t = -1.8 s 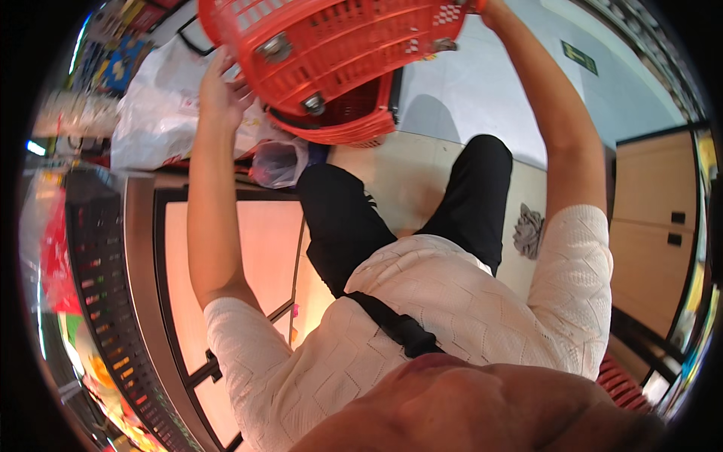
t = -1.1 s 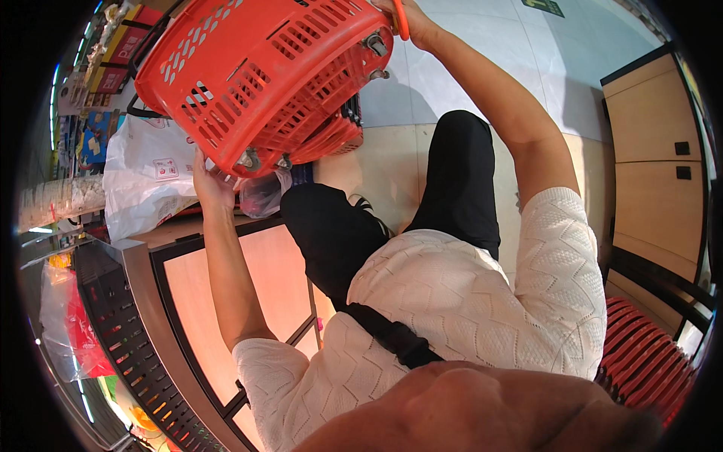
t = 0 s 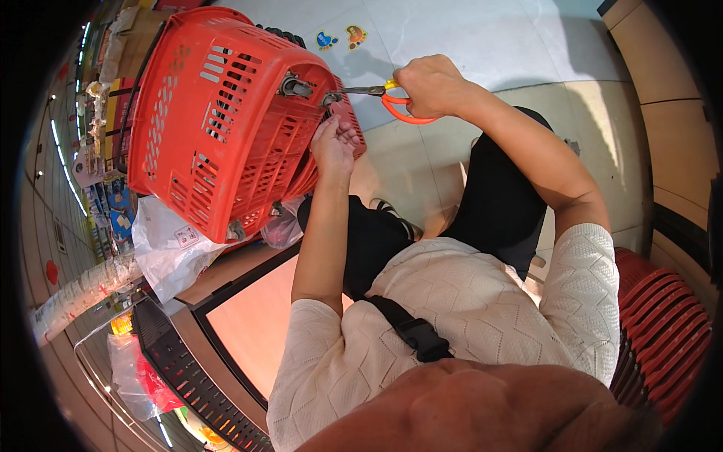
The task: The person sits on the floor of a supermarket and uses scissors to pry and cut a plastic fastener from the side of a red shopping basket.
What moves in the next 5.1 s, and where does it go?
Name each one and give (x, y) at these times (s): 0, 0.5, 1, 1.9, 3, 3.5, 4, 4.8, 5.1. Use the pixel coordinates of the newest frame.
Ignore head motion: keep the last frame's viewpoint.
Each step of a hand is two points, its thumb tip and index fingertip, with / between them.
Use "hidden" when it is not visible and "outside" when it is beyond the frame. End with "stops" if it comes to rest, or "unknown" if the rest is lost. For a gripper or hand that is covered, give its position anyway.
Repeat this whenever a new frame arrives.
red wheeled shopping basket: (232, 122) (232, 120) (232, 120) (232, 120) (235, 121) (231, 127) (221, 145) (218, 151) (219, 153)
orange and yellow scissors: (386, 92) (381, 92) (378, 93) (381, 98) (386, 101) (391, 109) (392, 102) (392, 94) (397, 89)
left hand: (334, 117)/(337, 116) (308, 135)/(306, 130) (263, 145)/(259, 137) (323, 128)/(320, 122) (258, 121)/(240, 111) (262, 116)/(245, 106) (269, 113)/(250, 104) (275, 112)/(252, 100) (276, 111)/(252, 99)
right hand: (422, 96)/(414, 86) (415, 96)/(409, 86) (412, 95)/(413, 91) (411, 110)/(412, 104) (419, 108)/(414, 105) (419, 122)/(421, 113) (417, 116)/(418, 107) (424, 93)/(417, 87) (427, 85)/(416, 77)

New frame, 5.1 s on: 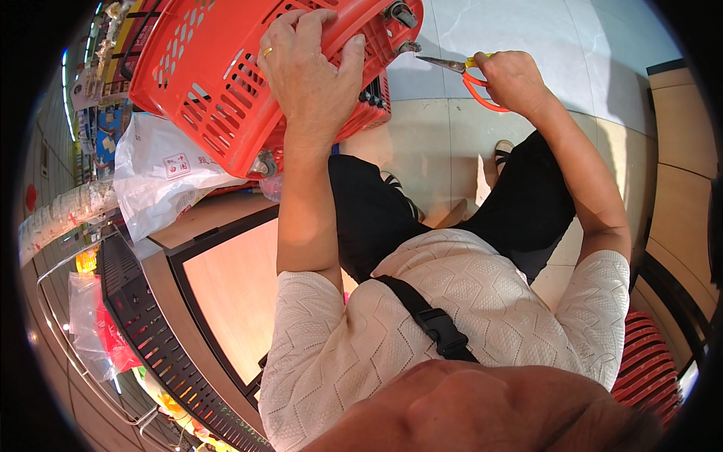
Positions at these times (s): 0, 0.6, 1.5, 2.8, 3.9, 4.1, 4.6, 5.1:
orange and yellow scissors: (464, 68) (476, 72) (465, 72) (455, 102) (473, 62) (461, 66) (462, 67) (472, 83)
left hand: (355, 39)/(333, 15) (355, 38)/(334, 11) (354, 41)/(333, 11) (359, 43)/(333, 13) (407, 54)/(411, 54) stops
right hand: (496, 75)/(487, 64) (502, 91)/(497, 76) (491, 90)/(489, 78) (480, 106)/(475, 104) (483, 81)/(496, 86) (469, 91)/(479, 93) (474, 92)/(482, 94) (493, 101)/(498, 94)

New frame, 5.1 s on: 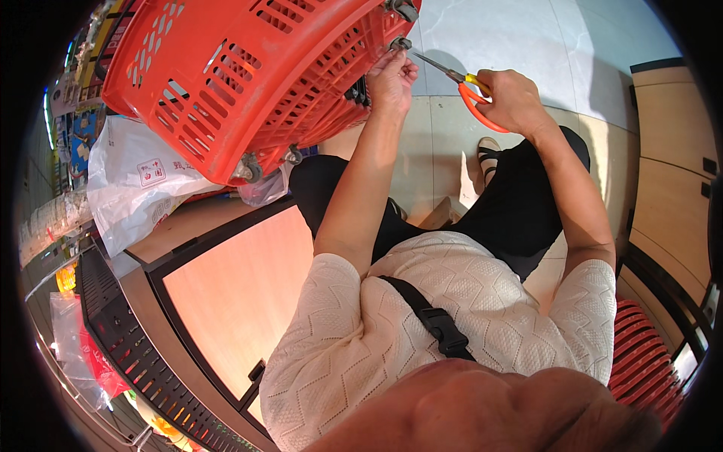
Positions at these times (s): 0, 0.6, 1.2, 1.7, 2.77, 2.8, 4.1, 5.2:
orange and yellow scissors: (463, 80) (453, 77) (447, 75) (444, 75) (442, 80) (443, 79) (455, 98) (467, 96)
left hand: (401, 51)/(401, 51) (403, 52)/(403, 51) (402, 52)/(402, 51) (398, 51)/(398, 52) (396, 56)/(396, 59) (395, 56)/(396, 59) (406, 80)/(408, 81) (65, 184)/(72, 188)
right hand: (484, 99)/(489, 92) (478, 97)/(476, 83) (471, 95)/(471, 81) (470, 92)/(466, 82) (470, 95)/(466, 88) (470, 94)/(465, 86) (482, 113)/(478, 103) (486, 105)/(491, 100)

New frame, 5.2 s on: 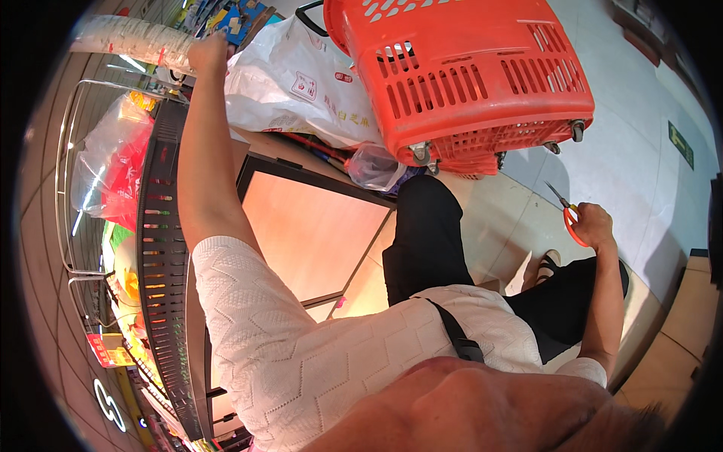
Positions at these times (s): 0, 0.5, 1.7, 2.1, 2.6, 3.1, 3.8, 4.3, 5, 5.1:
red wheeled shopping basket: (465, 77) (465, 77) (449, 70) (445, 72) (445, 73) (434, 73) (434, 85) stops
orange and yellow scissors: (567, 207) (576, 207) (574, 195) (580, 193) (581, 194) (582, 192) (569, 193) stops
left hand: (221, 28)/(224, 37) (229, 5)/(229, 11) (547, 152)/(549, 146) (549, 151)/(549, 146) (549, 151)/(550, 148) (527, 160)/(523, 161) (542, 142)/(545, 150) (536, 137)/(542, 151) stops

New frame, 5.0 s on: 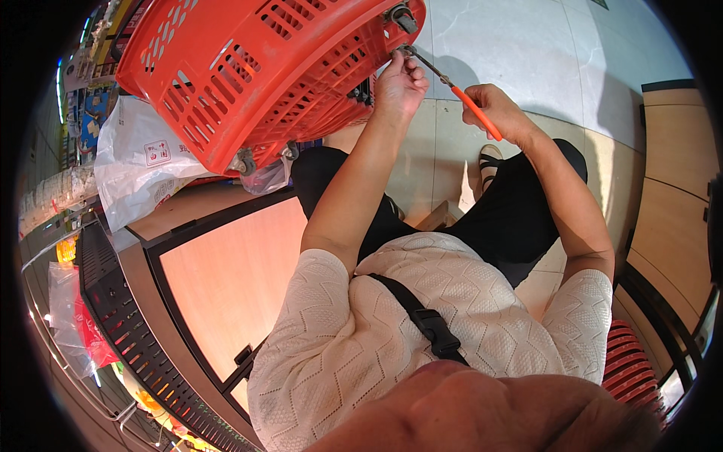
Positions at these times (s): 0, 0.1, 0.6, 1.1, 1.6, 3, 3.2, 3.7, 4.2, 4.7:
left hand: (392, 50)/(405, 58) (393, 50)/(405, 58) (393, 48)/(404, 56) (393, 48)/(405, 57) (394, 47)/(405, 55) (392, 48)/(406, 57) (390, 48)/(405, 56) (391, 50)/(405, 58) (401, 51)/(406, 57) (412, 58)/(409, 58)
right hand: (469, 117)/(473, 116) (466, 118)/(474, 117) (462, 116)/(474, 116) (463, 108)/(476, 111) (465, 108)/(477, 111) (461, 110)/(471, 110) (454, 113)/(461, 114) (461, 119)/(465, 119) (457, 115)/(467, 119) (455, 113)/(465, 118)

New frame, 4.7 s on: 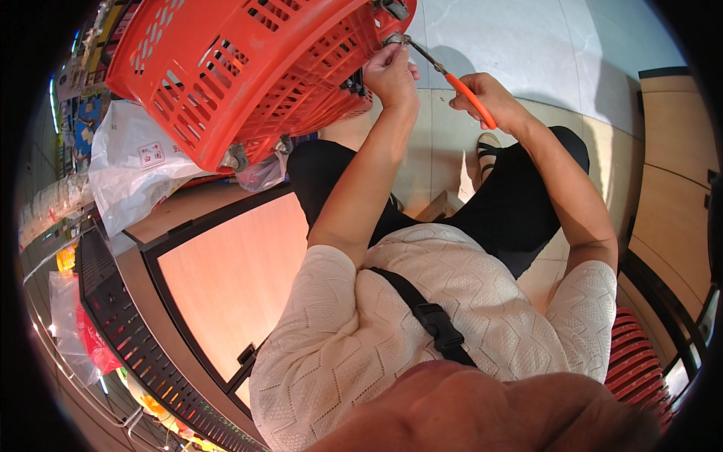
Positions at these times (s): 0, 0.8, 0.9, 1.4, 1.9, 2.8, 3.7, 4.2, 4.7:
right hand: (451, 101)/(461, 105) (453, 104)/(456, 99) (454, 104)/(457, 99) (454, 104)/(460, 102) (460, 98)/(474, 100) (458, 103)/(475, 103) (461, 100)/(474, 98) (460, 101)/(475, 102) (453, 102)/(464, 104)

